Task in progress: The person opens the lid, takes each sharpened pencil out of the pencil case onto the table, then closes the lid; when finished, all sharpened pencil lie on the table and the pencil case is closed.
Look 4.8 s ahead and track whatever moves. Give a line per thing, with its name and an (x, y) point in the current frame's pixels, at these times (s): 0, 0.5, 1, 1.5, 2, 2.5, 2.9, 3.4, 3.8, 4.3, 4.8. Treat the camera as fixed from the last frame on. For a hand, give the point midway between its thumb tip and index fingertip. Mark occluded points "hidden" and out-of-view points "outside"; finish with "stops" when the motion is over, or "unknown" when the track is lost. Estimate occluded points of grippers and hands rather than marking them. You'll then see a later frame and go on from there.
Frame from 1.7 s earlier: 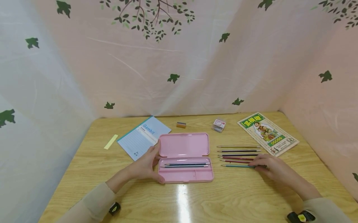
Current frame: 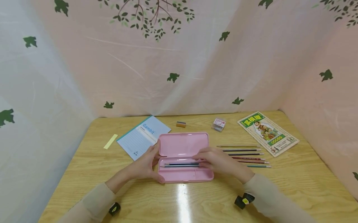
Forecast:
teal pencil: (185, 166) (185, 166) (184, 166) (184, 166) (185, 166) (184, 166) (184, 166) (186, 161) (199, 157) (225, 161) (244, 166)
right hand: (196, 161) (193, 165) (194, 166) (193, 166) (193, 166) (193, 166) (193, 164) (195, 161) (209, 158) (234, 162) (252, 168)

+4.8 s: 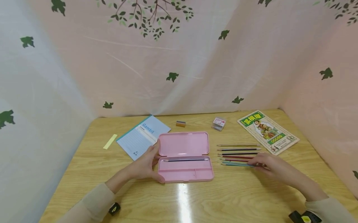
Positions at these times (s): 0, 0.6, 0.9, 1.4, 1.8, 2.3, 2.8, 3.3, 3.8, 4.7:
right hand: (252, 167) (255, 169) (255, 170) (256, 170) (256, 170) (237, 154) (202, 156) (191, 164) (192, 163) (195, 164)

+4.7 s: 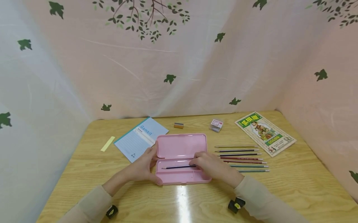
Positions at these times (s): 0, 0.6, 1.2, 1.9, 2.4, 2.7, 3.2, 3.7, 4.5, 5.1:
dark blue pencil: (185, 167) (185, 167) (194, 159) (229, 167) (246, 173) (247, 176) stops
right hand: (193, 166) (193, 165) (203, 159) (238, 167) (255, 174) (256, 176) (253, 177) (251, 176) (249, 167) (225, 150)

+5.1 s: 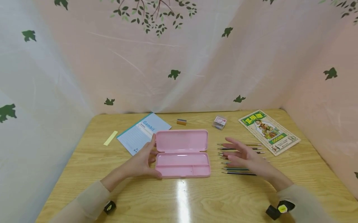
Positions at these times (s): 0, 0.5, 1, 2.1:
pink pencil case: (182, 154) (182, 154) (182, 154) (183, 165)
right hand: (228, 147) (212, 145) (209, 144) (207, 158)

